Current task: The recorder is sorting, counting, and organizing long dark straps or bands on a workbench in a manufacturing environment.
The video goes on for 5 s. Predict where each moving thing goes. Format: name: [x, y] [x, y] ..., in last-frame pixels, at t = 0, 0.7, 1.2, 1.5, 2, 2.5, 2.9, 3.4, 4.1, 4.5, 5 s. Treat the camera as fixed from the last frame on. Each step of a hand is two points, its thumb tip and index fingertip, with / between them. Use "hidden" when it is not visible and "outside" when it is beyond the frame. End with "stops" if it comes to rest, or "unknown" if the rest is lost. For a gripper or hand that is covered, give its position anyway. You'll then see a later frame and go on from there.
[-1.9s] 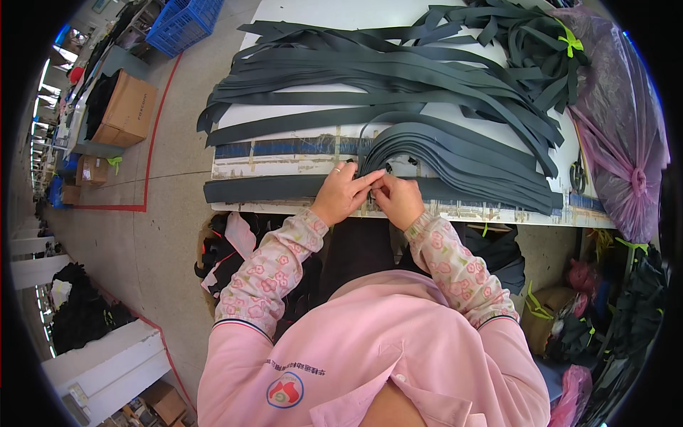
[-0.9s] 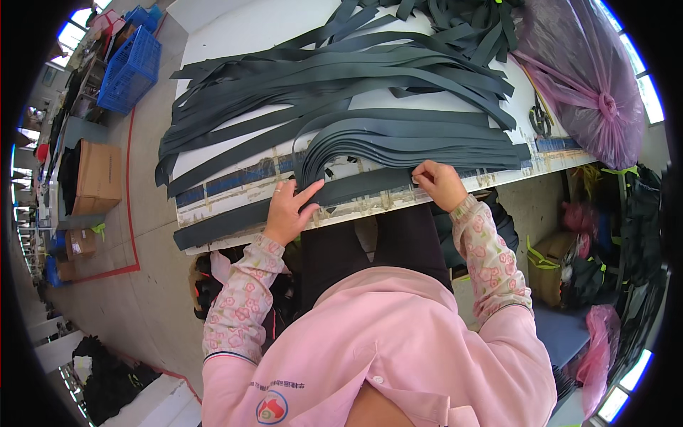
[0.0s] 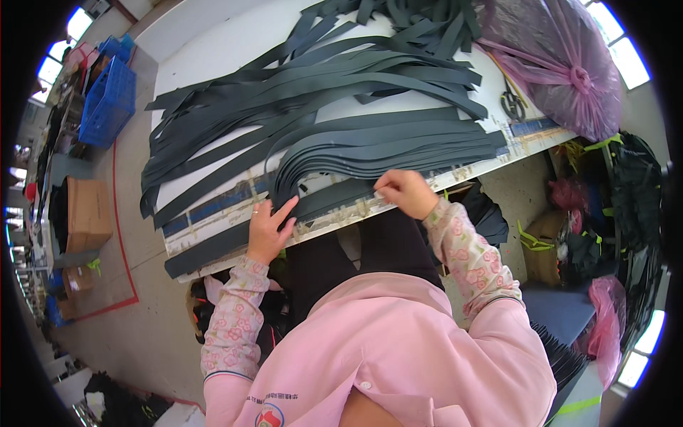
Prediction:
small white marking chalk: [378, 194] [333, 209] [302, 220] [315, 215] [389, 186] [389, 186] [351, 200] [304, 218] [384, 183] [386, 185] [375, 197]
right hand: [381, 193]/[376, 192] [307, 206]/[297, 191] [304, 217]/[306, 216] [319, 211]/[319, 209] [393, 182]/[393, 181] [389, 185]/[386, 183] [318, 214]/[303, 190] [305, 216]/[307, 214] [384, 181]/[384, 180] [389, 184]/[389, 182] [377, 195]/[374, 194]

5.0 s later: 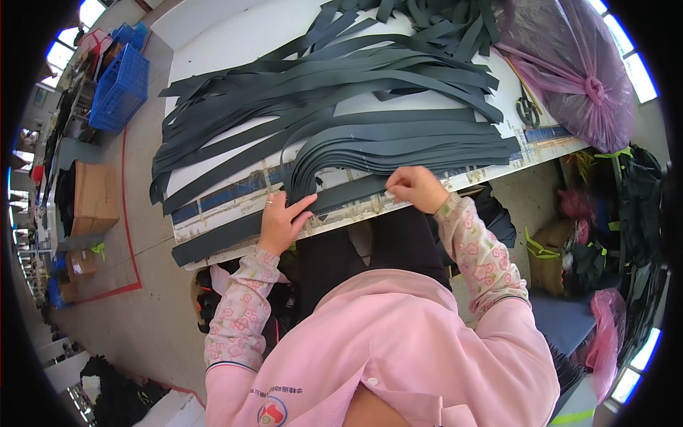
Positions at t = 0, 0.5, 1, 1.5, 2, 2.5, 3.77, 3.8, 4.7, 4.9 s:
stack of dark green straps: [339, 147] [327, 153] [328, 152] [334, 149] [338, 149] [340, 147] [332, 152] [332, 152] [338, 149] [338, 149]
small white marking chalk: [388, 194] [351, 203] [314, 212] [365, 191] [400, 185] [384, 202] [315, 216] [315, 217] [400, 186] [402, 186]
right hand: [390, 192]/[387, 191] [318, 204]/[315, 193] [315, 210]/[317, 209] [366, 189]/[366, 189] [402, 182]/[403, 180] [386, 199]/[382, 197] [316, 211]/[319, 212] [318, 212]/[320, 213] [403, 184]/[403, 182] [403, 182]/[403, 180]

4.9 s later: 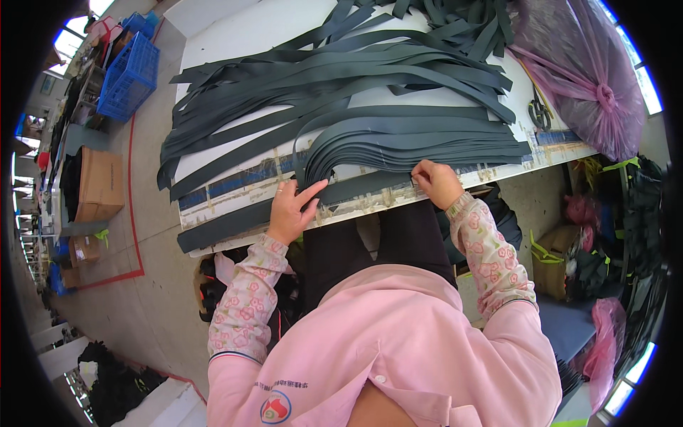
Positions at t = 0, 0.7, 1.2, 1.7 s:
small white marking chalk: [415, 180] [331, 203] [341, 204] [361, 202]
left hand: [314, 202]/[326, 183] [319, 201]/[329, 179] [320, 201]/[330, 180] [311, 196]/[322, 168]
right hand: [417, 176]/[417, 175] [333, 198]/[334, 197] [343, 198]/[344, 200] [361, 201]/[366, 194]

